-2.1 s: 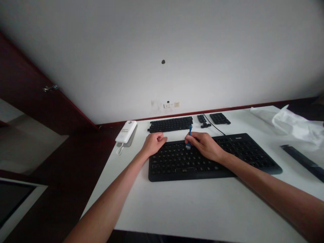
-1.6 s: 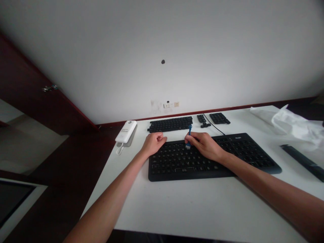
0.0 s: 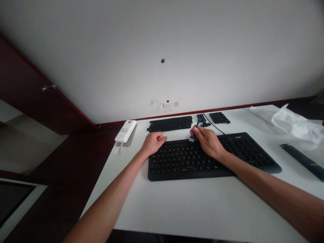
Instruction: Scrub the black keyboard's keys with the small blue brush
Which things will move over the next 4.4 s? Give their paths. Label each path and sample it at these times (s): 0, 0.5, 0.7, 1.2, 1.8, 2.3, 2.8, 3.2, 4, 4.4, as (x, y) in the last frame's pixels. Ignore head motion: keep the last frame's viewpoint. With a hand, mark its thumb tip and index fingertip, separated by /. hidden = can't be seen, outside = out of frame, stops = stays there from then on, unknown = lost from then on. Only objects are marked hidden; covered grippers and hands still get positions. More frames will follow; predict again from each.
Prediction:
right hand: (193, 128)/(192, 137) (191, 130)/(193, 140) (190, 131)/(192, 140) (189, 132)/(191, 141) (189, 133)/(192, 141) (189, 132)/(192, 141) (189, 132)/(192, 141) (188, 133)/(191, 141) (193, 132)/(194, 140) (198, 133)/(198, 139)

